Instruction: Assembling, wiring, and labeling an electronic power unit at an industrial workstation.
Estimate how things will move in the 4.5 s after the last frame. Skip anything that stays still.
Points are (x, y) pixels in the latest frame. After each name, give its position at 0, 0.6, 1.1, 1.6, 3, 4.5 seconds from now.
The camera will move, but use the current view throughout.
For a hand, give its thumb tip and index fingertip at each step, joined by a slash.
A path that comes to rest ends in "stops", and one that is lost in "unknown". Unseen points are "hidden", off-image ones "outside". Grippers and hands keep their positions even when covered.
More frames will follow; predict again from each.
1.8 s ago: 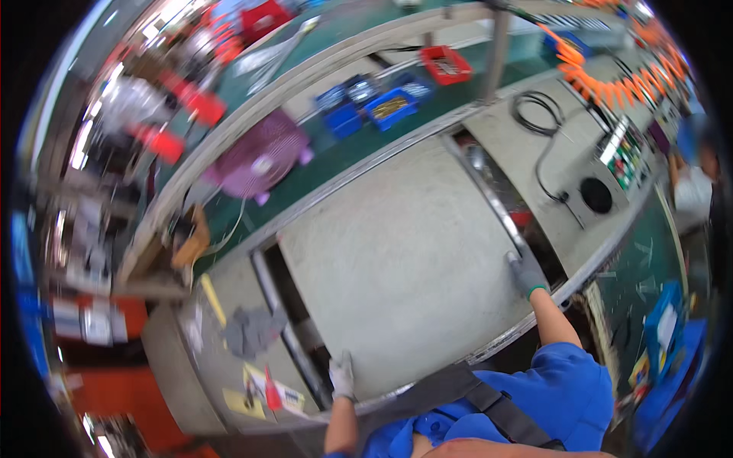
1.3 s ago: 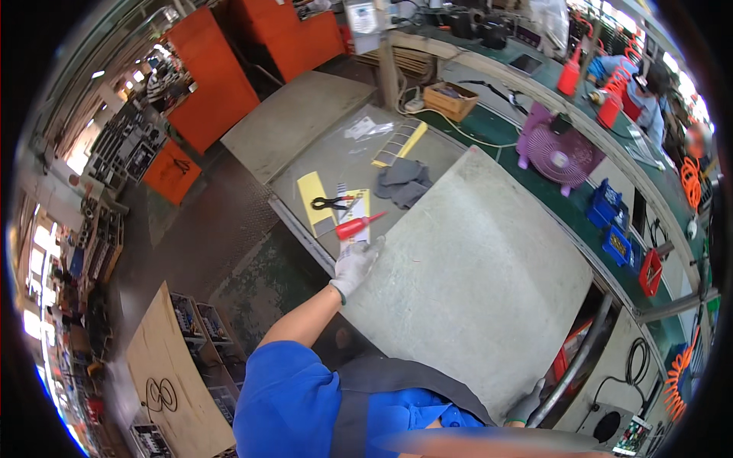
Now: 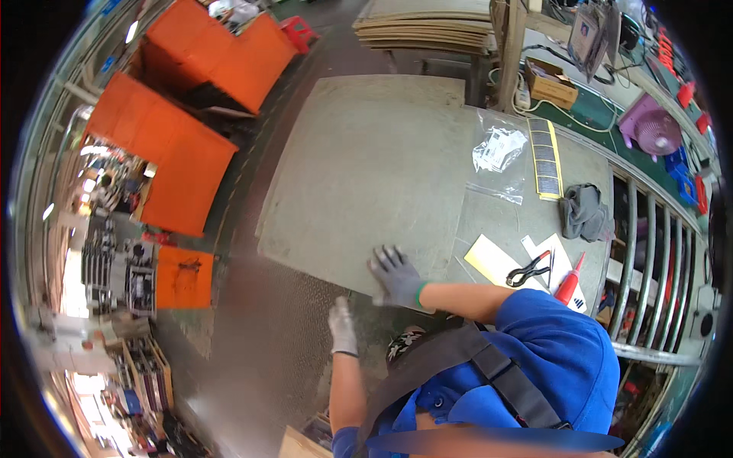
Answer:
gray pallet board: (366, 177) (359, 158) (399, 165) stops
gray pallet board: (701, 298) (701, 298) (701, 298) (701, 298) (695, 313) (647, 260)
left hand: (342, 299)/(342, 301) (328, 219)/(313, 202) (434, 249)/(424, 223) (572, 326)/(574, 316) unknown
right hand: (376, 299)/(371, 260) (369, 277)/(358, 239) (444, 339)/(453, 326) (550, 415)/(548, 411) (676, 387)/(675, 384) (705, 277)/(705, 266)

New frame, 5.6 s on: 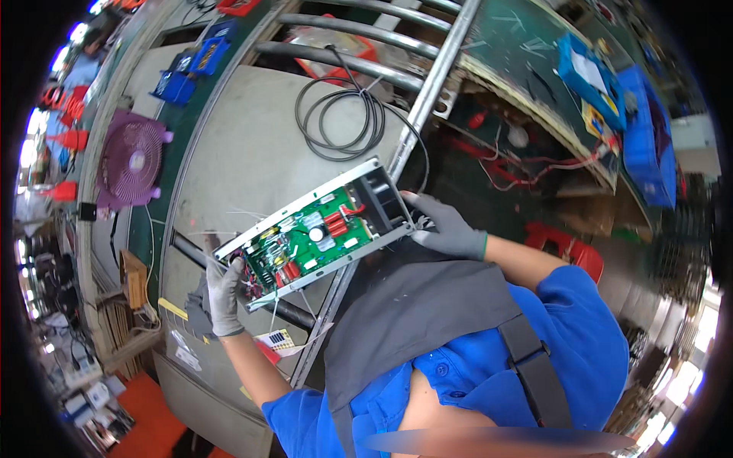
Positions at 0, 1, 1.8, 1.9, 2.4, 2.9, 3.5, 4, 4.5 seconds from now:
open power unit with black cord: (315, 235) (311, 245) (335, 222) (335, 221) (338, 222) (316, 243) (316, 253) (308, 251) (305, 244)
left hand: (238, 259)/(211, 233) (367, 211)/(325, 168) (362, 218)/(318, 177) (363, 219)/(317, 178) (365, 220)/(315, 180) (377, 224)/(325, 179) (379, 217)/(330, 175) (384, 202)/(331, 168) (387, 206)/(338, 169)
right hand: (412, 237)/(405, 190) (391, 213)/(389, 207) (400, 237)/(405, 235) (404, 234)/(404, 233) (395, 230)/(394, 228) (394, 241)/(391, 231) (402, 232)/(405, 225) (401, 208)/(400, 199) (398, 224)/(392, 210)

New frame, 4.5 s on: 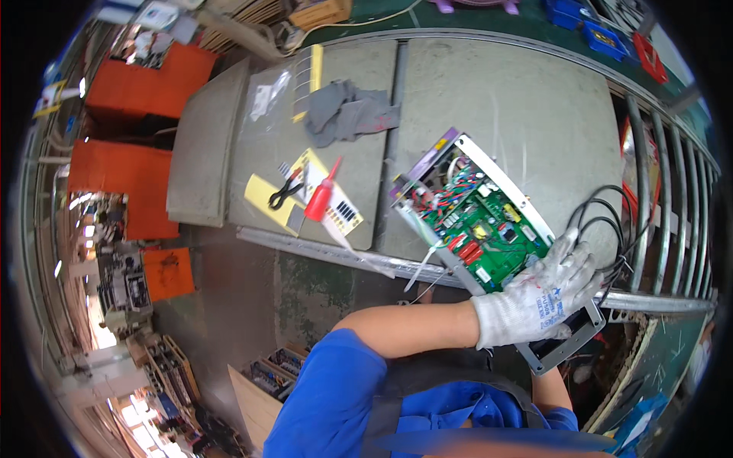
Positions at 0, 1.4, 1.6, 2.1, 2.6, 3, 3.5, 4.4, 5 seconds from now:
open power unit with black cord: (493, 235) (533, 206) (532, 197) stops
black-handled cutters: (633, 392) (633, 392) (633, 392) (631, 385) (563, 281) (562, 271) (563, 275) (493, 248) (515, 273)
white zip tie ends: hidden hidden hidden hidden (536, 262) (539, 256) (539, 261) (478, 223) (454, 237)
left hand: (565, 338)/(597, 279) (578, 185)/(586, 147) (567, 166)/(578, 140) (584, 184)/(593, 147) (535, 260)/(533, 267) (538, 261)/(535, 264) (539, 262)/(539, 264) (476, 230)/(472, 232) (455, 238)/(461, 238)
right hand: (511, 307)/(521, 294) (594, 285)/(603, 276) (624, 368)/(624, 375) (628, 386)/(628, 379) (557, 302)/(565, 285) (557, 285)/(561, 272) (559, 291)/(562, 291) (486, 272)/(501, 252) (504, 303)/(523, 272)

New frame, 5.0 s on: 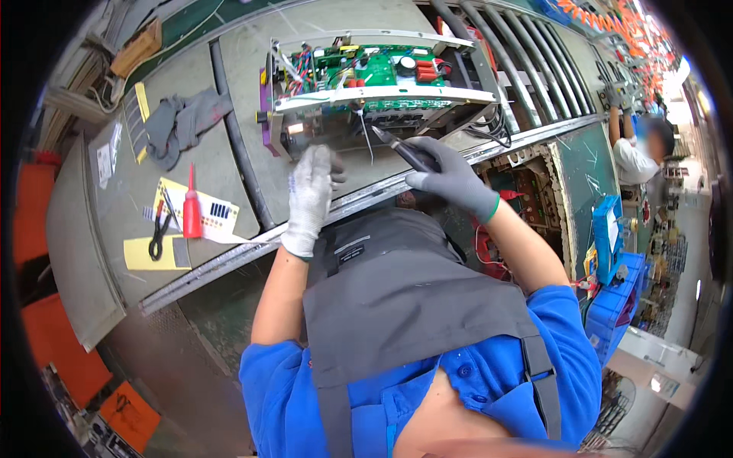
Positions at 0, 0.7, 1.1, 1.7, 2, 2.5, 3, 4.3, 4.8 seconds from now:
open power unit with black cord: (378, 89) (378, 89) (381, 82) (369, 83) (369, 88) (385, 135) (380, 140) (383, 169) (377, 165)
black-handled cutters: (401, 149) (404, 119) (397, 92) (346, 23) (346, 34) (425, 32) (397, 53) (375, 60) (373, 62)
white zip tie ends: (329, 160) (369, 130) (310, 133) (272, 81) (289, 58) (301, 73) (334, 82) (321, 101) (318, 91)
left hand: (330, 158)/(335, 160) (372, 156)/(393, 128) (307, 143)/(310, 115) (262, 94)/(265, 85) (279, 61)/(289, 62) (298, 74)/(293, 83) (341, 86)/(344, 80) (316, 83)/(314, 89) (310, 74)/(314, 86)
right hand: (410, 176)/(408, 149) (398, 161)/(394, 114) (407, 146)/(398, 90) (373, 79)/(349, 45) (369, 96)/(355, 79) (453, 78)/(435, 75) (429, 111)/(402, 90) (396, 107)/(384, 94) (404, 109)/(386, 99)

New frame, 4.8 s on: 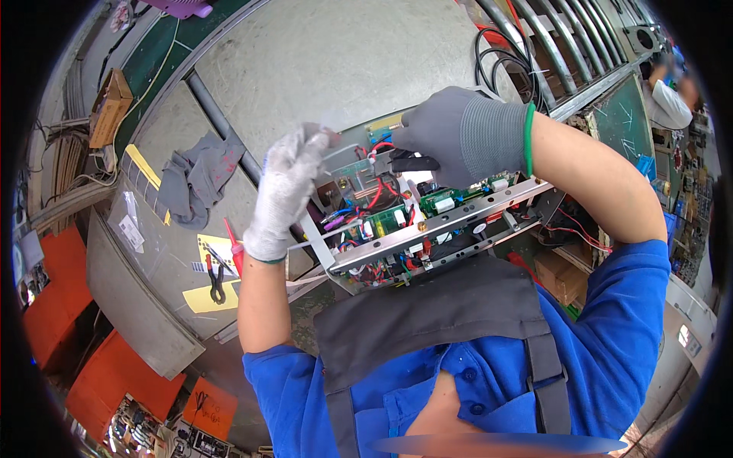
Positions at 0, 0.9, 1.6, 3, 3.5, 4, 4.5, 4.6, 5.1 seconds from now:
open power unit with black cord: (418, 200) (410, 190) (398, 117) stops
black-handled cutters: (410, 164) (452, 193) (581, 156) hidden hidden hidden hidden hidden hidden
red glue bottle: (237, 252) (237, 252) (237, 252) (237, 252) (247, 240) (186, 181) stops
thin metal tweezers: (218, 258) (218, 258) (218, 258) (218, 258) (218, 258) (223, 259) (211, 227) stops
white zip tie ends: (341, 155) (217, 291) hidden hidden hidden hidden hidden hidden hidden
left hand: (325, 140)/(333, 142) (218, 301)/(221, 282) (346, 250)/(344, 246) (244, 286)/(240, 284) (252, 271)/(246, 265) (243, 269)/(245, 268) (236, 241)/(214, 237) stops
right hand: (445, 164)/(422, 147) (467, 198)/(421, 176) (568, 164)/(581, 127) (381, 247)/(376, 238) (246, 247)/(258, 220) (189, 187)/(193, 154) (219, 226)/(220, 218) stops

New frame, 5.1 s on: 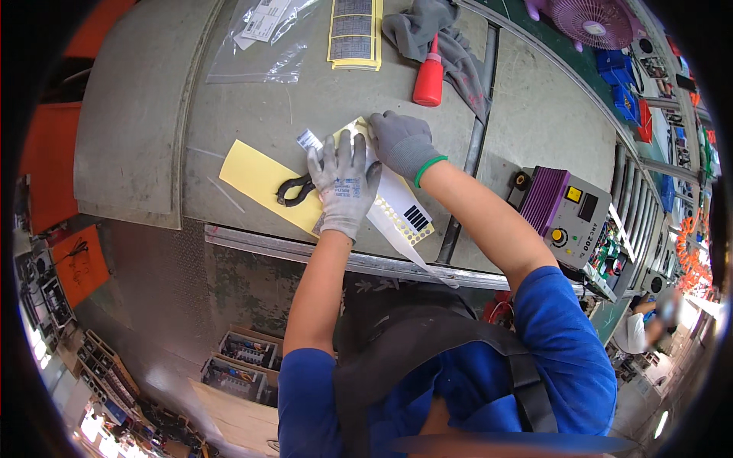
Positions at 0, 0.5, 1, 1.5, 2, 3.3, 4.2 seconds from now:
thin metal tweezers: (369, 124) (615, 238) (600, 199) (472, 165) (335, 150) (640, 84) (661, 237)
small white label: (307, 140) hidden hidden hidden (310, 143) (653, 78) (680, 242)
left hand: (374, 167)/(358, 136) (369, 158)/(356, 124) (595, 185)/(589, 172) (592, 189)/(597, 156) (344, 188)/(331, 160) (321, 184)/(308, 158) (315, 181)/(299, 156)
right hand: (379, 136)/(378, 128) (610, 245)/(615, 234) (595, 209)/(595, 205) (638, 246)/(638, 226) (347, 157)/(350, 150) (644, 87)/(641, 92) (657, 247)/(656, 239)

